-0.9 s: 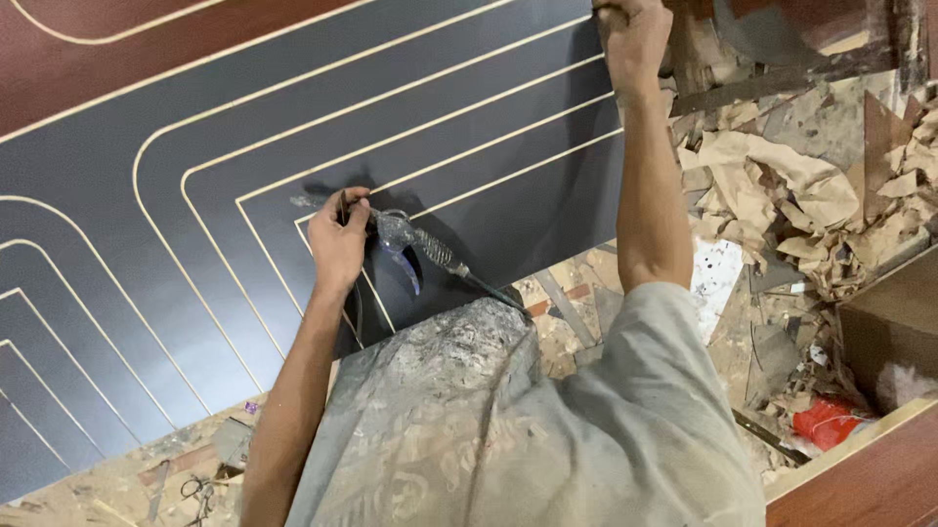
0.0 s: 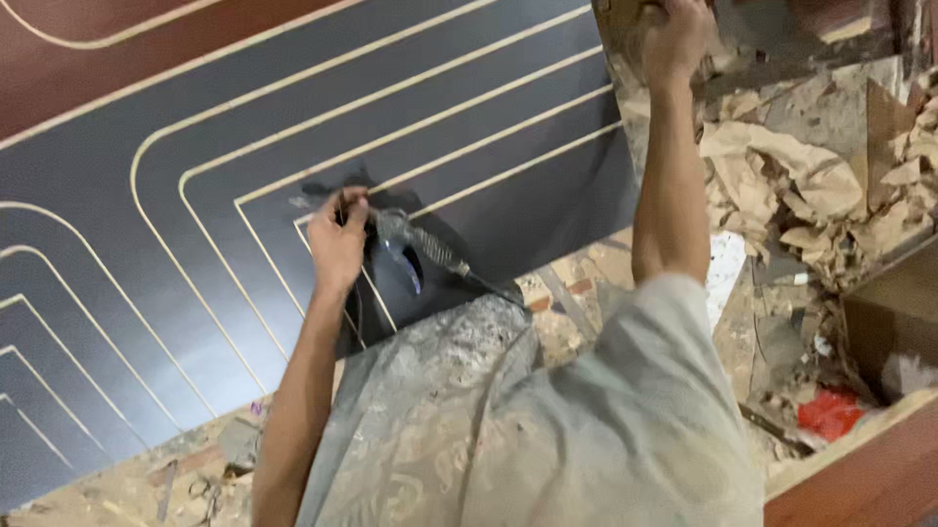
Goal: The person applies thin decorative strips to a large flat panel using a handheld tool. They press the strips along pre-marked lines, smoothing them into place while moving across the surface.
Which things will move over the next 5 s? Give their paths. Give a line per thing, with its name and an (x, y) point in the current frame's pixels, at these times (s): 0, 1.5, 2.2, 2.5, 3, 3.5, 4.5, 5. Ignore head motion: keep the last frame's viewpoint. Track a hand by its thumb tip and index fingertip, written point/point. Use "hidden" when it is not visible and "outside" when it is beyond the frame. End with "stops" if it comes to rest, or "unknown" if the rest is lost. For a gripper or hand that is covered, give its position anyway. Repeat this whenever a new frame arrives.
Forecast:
air blow gun with blue trigger: (393, 228) (393, 228) (393, 228) (393, 228) (393, 228) (393, 228) (380, 206) (680, 207)
long dark brown sandpaper strip: (356, 300) (352, 296) (354, 300) (354, 298) (353, 297) (337, 293) (310, 300) (275, 344)
small folded sandpaper piece: hidden (586, 94) (561, 102) (572, 99) (578, 93) (540, 100) (270, 237) (237, 273)
left hand: (362, 202)/(366, 195) (353, 197)/(357, 190) (355, 199)/(358, 191) (355, 200)/(358, 191) (353, 197)/(356, 189) (353, 189)/(356, 186) (304, 229)/(305, 238) (222, 269)/(230, 278)

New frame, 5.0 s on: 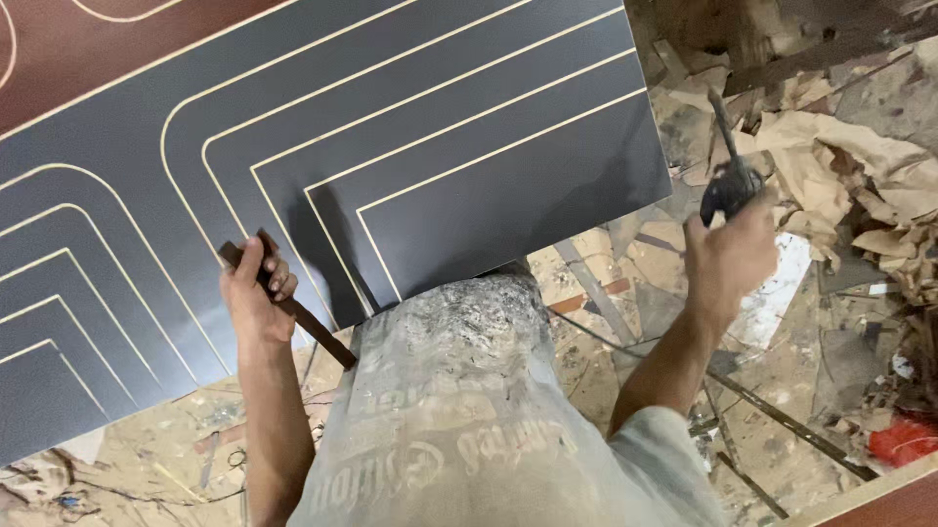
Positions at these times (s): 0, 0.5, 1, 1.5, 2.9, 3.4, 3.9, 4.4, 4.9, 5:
air blow gun with blue trigger: (734, 183) (589, 151) (426, 200) (249, 314) (273, 192) (287, 125) (286, 115) (308, 140) (310, 147) (320, 160)
long dark brown sandpaper strip: (300, 315) (337, 284) (306, 339) (261, 353) hidden (309, 233) hidden hidden hidden hidden
small folded sandpaper piece: (267, 243) (300, 202) (290, 276) (241, 316) (302, 179) (456, 47) outside outside outside outside
left hand: (253, 237)/(260, 247) (321, 196)/(326, 206) (284, 269)/(299, 279) (258, 310)/(268, 307) (289, 183)/(289, 177) (306, 117)/(330, 131) (305, 137)/(346, 145) (337, 161)/(369, 162) (339, 170)/(368, 158) (349, 183)/(372, 169)
right hand: (688, 209)/(748, 185) (548, 185)/(594, 154) (419, 218)/(430, 201) (285, 326)/(287, 298) (311, 172)/(307, 169) (453, 37)/(454, 33) outside outside outside outside

